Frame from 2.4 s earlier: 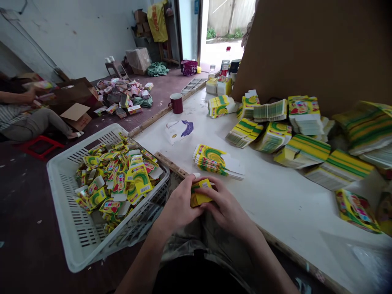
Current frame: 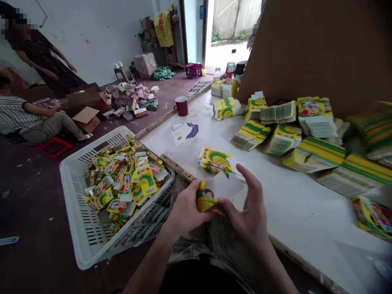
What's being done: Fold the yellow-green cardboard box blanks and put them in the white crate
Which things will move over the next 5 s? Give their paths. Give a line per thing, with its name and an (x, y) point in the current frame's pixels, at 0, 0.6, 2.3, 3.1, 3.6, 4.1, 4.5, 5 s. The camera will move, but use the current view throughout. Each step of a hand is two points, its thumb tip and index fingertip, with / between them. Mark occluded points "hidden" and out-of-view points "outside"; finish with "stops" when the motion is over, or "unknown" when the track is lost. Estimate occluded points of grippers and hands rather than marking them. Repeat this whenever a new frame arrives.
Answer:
yellow-green cardboard box blank: (219, 160) (219, 160) (199, 184) (219, 208) (214, 202) (209, 198) hidden hidden
yellow-green cardboard box blank: hidden hidden (224, 161) (224, 161) (224, 161) (224, 161) (219, 159) (194, 184)
left hand: (220, 212)/(208, 185) (211, 209)/(205, 183) unknown
right hand: (217, 196)/(235, 169) (215, 202)/(205, 183) (201, 200)/(204, 188) (216, 195)/(212, 177) (217, 199)/(210, 178) (212, 205)/(213, 180) (225, 168)/(226, 156) (211, 194)/(215, 181)

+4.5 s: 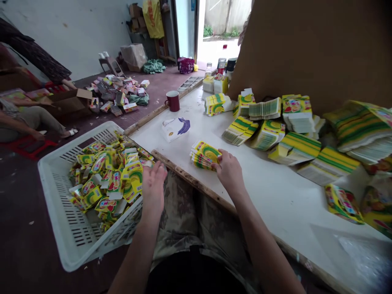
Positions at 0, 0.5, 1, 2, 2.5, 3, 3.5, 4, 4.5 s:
yellow-green cardboard box blank: (209, 154) (185, 178) (183, 182) (207, 196) (198, 195) (117, 149) hidden hidden hidden
yellow-green cardboard box blank: hidden (211, 153) (211, 153) (211, 153) (211, 153) (211, 153) (205, 150) (186, 181) (180, 184)
left hand: (160, 165)/(154, 163) (186, 173)/(196, 167) unknown
right hand: (215, 162)/(216, 151) (202, 187)/(206, 174) (189, 198)/(192, 186) (211, 194)/(201, 166) (205, 206)/(193, 193) (222, 166)/(224, 157) (213, 165)/(215, 154) (188, 197)/(191, 182) (199, 191)/(191, 175)

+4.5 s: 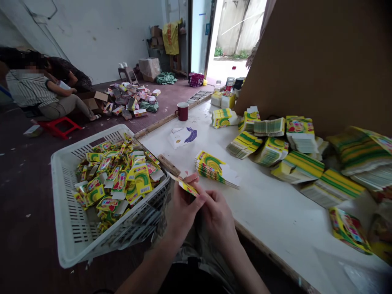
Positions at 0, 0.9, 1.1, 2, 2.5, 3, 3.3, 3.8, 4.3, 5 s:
yellow-green cardboard box blank: (187, 188) (211, 203) (210, 204) (161, 160) hidden hidden hidden hidden hidden hidden
yellow-green cardboard box blank: (216, 165) (216, 165) (216, 165) (216, 165) (213, 163) (189, 184) (205, 186) (210, 202) (205, 193) (143, 145)
left hand: (201, 194)/(192, 177) (213, 215)/(209, 185) (209, 216)/(210, 191) (170, 171)/(151, 159) (196, 186)/(184, 173) (189, 186)/(188, 179) (180, 179)/(185, 171) (213, 216)/(207, 186) (200, 205)/(199, 183) (147, 162)/(141, 161)
right hand: (203, 198)/(197, 182) (216, 194)/(219, 175) (213, 201)/(210, 175) (210, 181)/(220, 163) (217, 173)/(224, 162) (194, 199)/(195, 187) (216, 195)/(211, 191) (214, 192)/(216, 175) (211, 197)/(204, 181) (217, 179)/(224, 164)

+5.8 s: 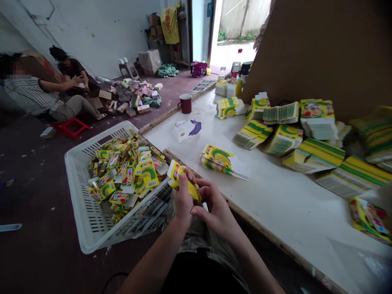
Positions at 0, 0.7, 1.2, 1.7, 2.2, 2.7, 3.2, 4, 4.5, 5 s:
yellow-green cardboard box blank: (185, 182) (211, 190) (212, 191) (201, 191) (129, 135) hidden hidden hidden hidden hidden
yellow-green cardboard box blank: (221, 158) (221, 158) (221, 158) (221, 158) (220, 157) (196, 173) (194, 189) (212, 188) (220, 199) (212, 188)
right hand: (190, 207)/(197, 182) (216, 189)/(228, 165) (208, 198)/(206, 173) (213, 198)/(202, 191) (226, 167)/(231, 154) (206, 186)/(213, 167) (203, 198)/(198, 189) (224, 186)/(239, 162) unknown

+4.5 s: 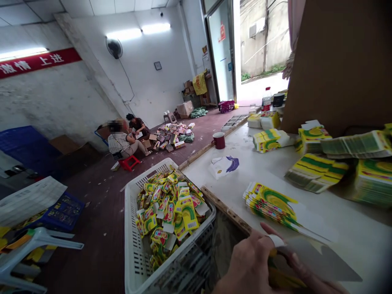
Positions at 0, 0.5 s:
yellow-green cardboard box blank: (285, 268) (268, 246)
left hand: outside/(280, 248) (281, 278)/(262, 236)

